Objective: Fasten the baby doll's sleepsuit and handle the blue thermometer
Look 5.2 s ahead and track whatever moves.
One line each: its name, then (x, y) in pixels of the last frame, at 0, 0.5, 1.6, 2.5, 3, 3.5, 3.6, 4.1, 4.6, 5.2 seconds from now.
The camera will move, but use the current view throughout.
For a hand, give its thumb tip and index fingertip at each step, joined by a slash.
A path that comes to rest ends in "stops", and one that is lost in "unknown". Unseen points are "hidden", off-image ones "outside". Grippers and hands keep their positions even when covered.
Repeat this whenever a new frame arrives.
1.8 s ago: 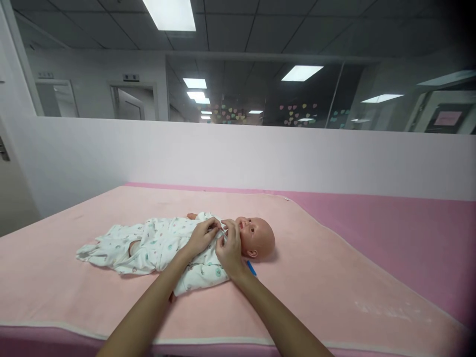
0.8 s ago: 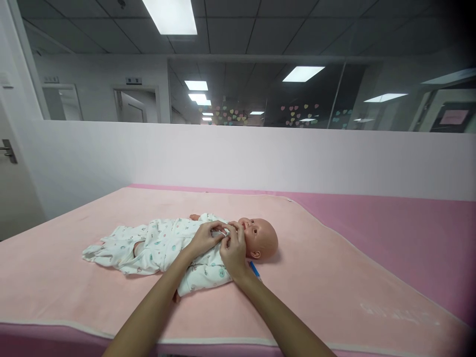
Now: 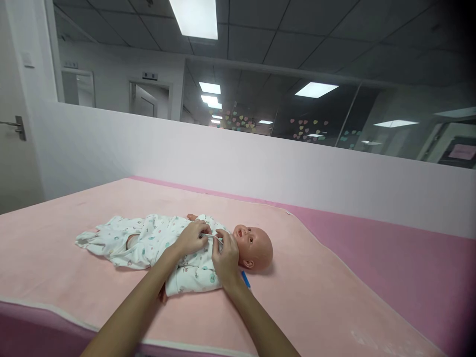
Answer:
right hand: (217, 238)/(215, 232) (215, 239)/(213, 237) (215, 238)/(211, 240) (210, 243)/(206, 240) (210, 241)/(206, 241) (211, 241)/(208, 242) (211, 241)/(208, 242) (210, 242)/(207, 243) stops

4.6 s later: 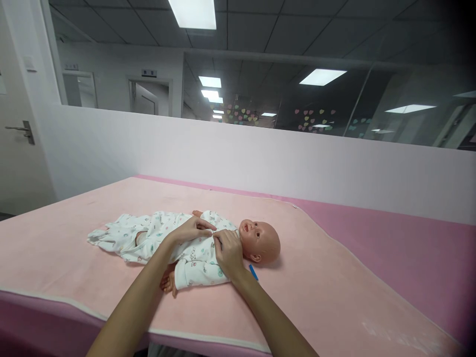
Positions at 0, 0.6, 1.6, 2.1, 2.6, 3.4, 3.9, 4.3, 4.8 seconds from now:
left hand: (213, 234)/(217, 231) (212, 234)/(214, 233) (203, 231)/(189, 230) (205, 232)/(189, 233) (202, 237)/(194, 236) (193, 233)/(193, 231) stops

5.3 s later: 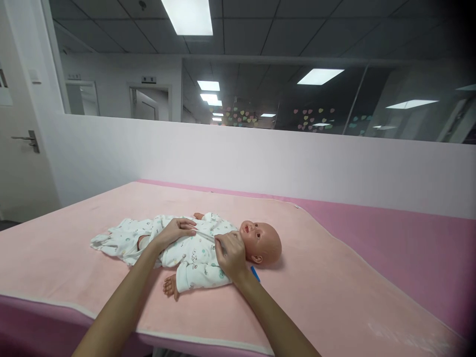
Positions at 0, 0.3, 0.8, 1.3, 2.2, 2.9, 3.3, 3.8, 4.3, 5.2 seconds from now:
thermometer with blue cap: (257, 279) (257, 279) (257, 279) (259, 277) (261, 273) (223, 219) hidden hidden hidden hidden
left hand: (197, 232)/(197, 226) (199, 228)/(195, 228) (228, 215)/(224, 224) (226, 238)/(227, 233) (212, 214)/(214, 222) (213, 214)/(213, 224) (213, 215)/(214, 225) (218, 219)/(216, 232) (201, 209)/(208, 213) (209, 216)/(207, 225)
right hand: (220, 241)/(215, 242) (219, 243)/(214, 244) (223, 246)/(219, 250) (230, 245)/(224, 249) (279, 289)/(280, 291) (231, 222)/(227, 225) (231, 218)/(227, 215) (227, 221)/(224, 216) (206, 215)/(213, 221) (211, 215)/(210, 222)

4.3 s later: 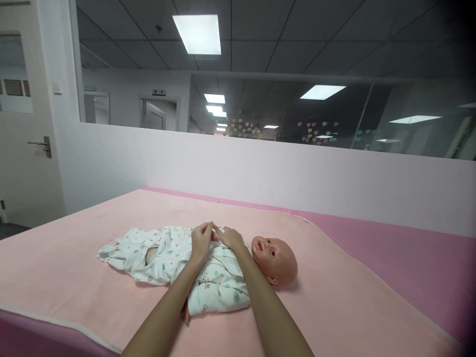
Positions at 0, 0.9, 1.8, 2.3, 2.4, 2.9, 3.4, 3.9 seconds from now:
left hand: (212, 223)/(219, 228) (219, 230)/(216, 240) (222, 234)/(214, 241) (220, 237)/(216, 237) stops
right hand: (215, 229)/(221, 235) (220, 229)/(219, 236) (281, 237)/(274, 241) (283, 239)/(274, 244) (284, 238)/(277, 247) (279, 244)/(273, 237) (280, 244)/(271, 239) (279, 245)/(270, 245)

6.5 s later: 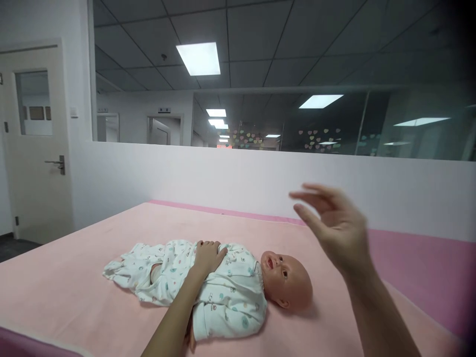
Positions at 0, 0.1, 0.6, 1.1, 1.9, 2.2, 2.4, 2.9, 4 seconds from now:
right hand: (293, 217)/(296, 201) (287, 228)/(288, 220) (289, 248)/(284, 241) (287, 256)/(279, 255) (288, 251)/(276, 253) (288, 251)/(278, 247) (288, 251)/(279, 247) (286, 253)/(277, 255) (287, 255)/(277, 255)

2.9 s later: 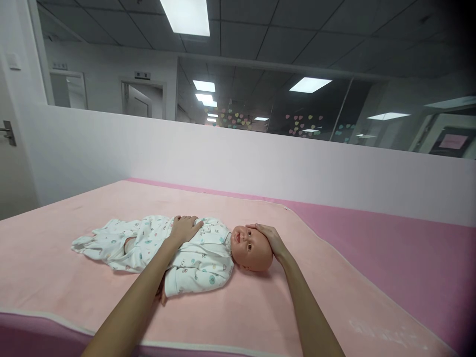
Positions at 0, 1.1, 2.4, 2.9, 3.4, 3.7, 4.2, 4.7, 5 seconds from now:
thermometer with blue cap: hidden hidden hidden hidden (219, 225) (222, 225) (221, 243) (248, 275) (248, 275)
left hand: (202, 222)/(199, 222) (202, 222)/(199, 222) (207, 219)/(210, 221) (210, 222)/(213, 224) (210, 223)/(212, 220) (205, 221)/(206, 224) (209, 225)/(213, 227) (220, 237)/(221, 239) (222, 241)/(222, 241)
right hand: (255, 223)/(247, 226) (255, 225)/(248, 226) (238, 229)/(234, 228) (222, 230)/(219, 233) (224, 225)/(222, 224) (242, 225)/(238, 220) (234, 249)/(231, 244) (258, 327)/(256, 324) (242, 286)/(237, 282)

